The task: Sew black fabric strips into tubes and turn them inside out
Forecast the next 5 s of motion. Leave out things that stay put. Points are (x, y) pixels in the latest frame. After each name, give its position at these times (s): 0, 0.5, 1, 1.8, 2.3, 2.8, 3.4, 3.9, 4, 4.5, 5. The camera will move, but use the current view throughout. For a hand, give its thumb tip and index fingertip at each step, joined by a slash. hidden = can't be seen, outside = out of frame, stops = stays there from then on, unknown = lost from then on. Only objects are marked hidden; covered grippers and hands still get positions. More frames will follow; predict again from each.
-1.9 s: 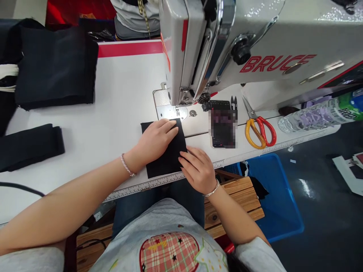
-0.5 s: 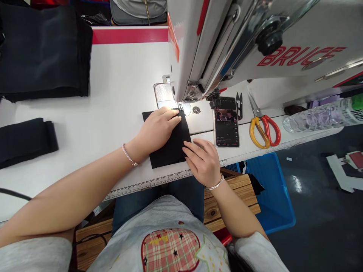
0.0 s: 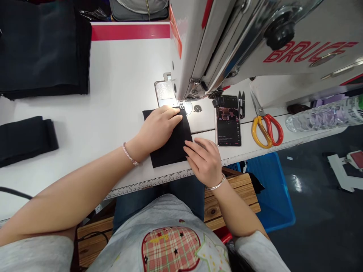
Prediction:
black fabric piece: (169, 141) (169, 138) (167, 126) (170, 131) (169, 131) (169, 132) (169, 131) (169, 131) (168, 131) (169, 130) (171, 125)
left hand: (174, 120)/(182, 119) (174, 117)/(182, 117) (184, 144)/(189, 138) (182, 157)/(188, 153) (180, 158)/(189, 154) (183, 158)/(188, 156) (183, 159)/(189, 156) (185, 160)/(190, 158) (184, 160)/(190, 158) (184, 156)/(191, 151) (185, 142)/(193, 138)
right hand: (189, 155)/(182, 149) (189, 153)/(181, 148) (188, 153)/(182, 146) (194, 158)/(192, 158) (192, 159)/(190, 158) (190, 160)/(190, 158) (191, 160)/(190, 158) (199, 160)/(195, 156) (196, 160)/(193, 156) (193, 160)/(188, 158) (193, 159)/(189, 158)

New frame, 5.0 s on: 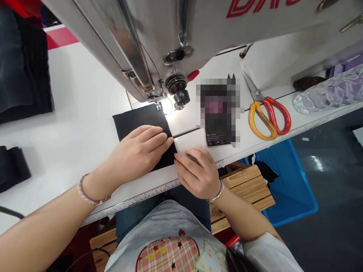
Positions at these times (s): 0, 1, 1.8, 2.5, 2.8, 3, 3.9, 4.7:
black fabric piece: (145, 132) (145, 140) (139, 124) (131, 110) (130, 108) (130, 108) (130, 107) (125, 99)
left hand: (164, 149)/(175, 143) (160, 168)/(170, 157) (159, 152)/(167, 142) (152, 137)/(164, 130) (153, 136)/(163, 130) (154, 137)/(164, 131) (152, 142)/(165, 136) (150, 131)/(159, 128)
right hand: (179, 166)/(174, 166) (179, 167)/(174, 163) (172, 156)/(169, 146) (164, 143)/(163, 132) (166, 141)/(166, 133) (167, 139)/(166, 127) (166, 139)/(166, 130) (160, 129)/(165, 124)

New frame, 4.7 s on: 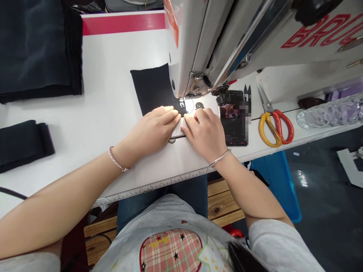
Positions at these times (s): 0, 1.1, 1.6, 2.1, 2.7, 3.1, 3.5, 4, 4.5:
black fabric piece: (158, 93) (151, 79) (150, 79) (150, 79) (129, 105) (134, 165) (144, 174) (146, 174) (158, 194)
left hand: (175, 125)/(181, 124) (166, 114)/(174, 117) (167, 114)/(172, 116) (166, 114)/(175, 116) (162, 128)/(170, 121) (175, 183)/(181, 167) (134, 175)/(136, 157) (124, 174)/(117, 156) unknown
right hand: (183, 125)/(186, 121) (182, 122)/(185, 120) (183, 123)/(185, 119) (184, 123)/(185, 120) (188, 159)/(184, 150) (189, 198)/(179, 194) (179, 198)/(173, 192) (170, 198)/(169, 183) (188, 207)/(190, 192)

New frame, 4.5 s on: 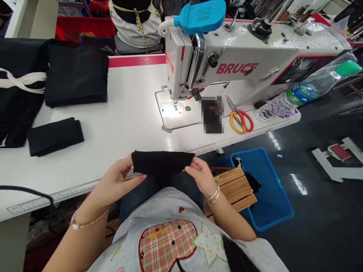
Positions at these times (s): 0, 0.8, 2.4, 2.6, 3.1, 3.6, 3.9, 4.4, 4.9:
black fabric piece: (163, 162) (169, 165) (169, 174) (168, 172) (165, 166) (167, 165) (170, 164) (172, 163) (171, 160)
right hand: (184, 167)/(185, 162) (179, 172)/(189, 172) (177, 176)/(187, 176) (175, 180)/(186, 178) (187, 168)/(195, 154) (182, 173)/(183, 165) (179, 174)/(181, 162) (179, 171)/(181, 161) (183, 169)/(188, 173)

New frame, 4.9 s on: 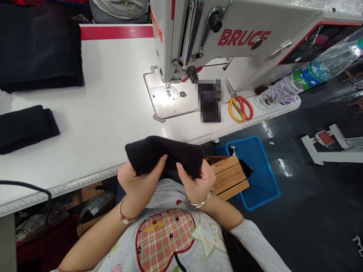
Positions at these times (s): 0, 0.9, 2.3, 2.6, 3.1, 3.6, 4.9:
black fabric piece: (164, 153) (165, 138) (156, 136) (155, 136) (155, 132) (160, 133) (157, 153)
left hand: (162, 155)/(151, 169) (162, 154)/(157, 171) (152, 159)/(161, 152) (157, 161)/(164, 151) (159, 161)/(165, 157) (159, 158)/(155, 145) (159, 155)/(163, 146)
right hand: (179, 163)/(184, 167) (169, 155)/(166, 159) (174, 153)/(162, 150) (170, 156)/(159, 149) (163, 159)/(158, 150) (162, 164)/(153, 152) (174, 168)/(173, 161)

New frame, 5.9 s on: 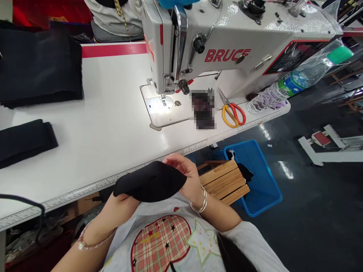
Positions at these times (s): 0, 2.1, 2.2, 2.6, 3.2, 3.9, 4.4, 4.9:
black fabric piece: (150, 181) (154, 197) (153, 197) (151, 199) (153, 166) (155, 171) (165, 163) (162, 164)
left hand: (151, 186)/(144, 196) (136, 176)/(152, 182) (135, 172)/(157, 177) (143, 192)/(162, 187) (148, 160)/(156, 145) (158, 171)/(162, 162) (166, 173)/(162, 168) (164, 171)/(162, 169)
right hand: (166, 172)/(163, 161) (168, 181)/(166, 172) (167, 180)/(165, 171) (160, 199)/(163, 187) (177, 168)/(176, 162) (156, 183)/(164, 177) (168, 168)/(171, 159) (168, 168)/(172, 158)

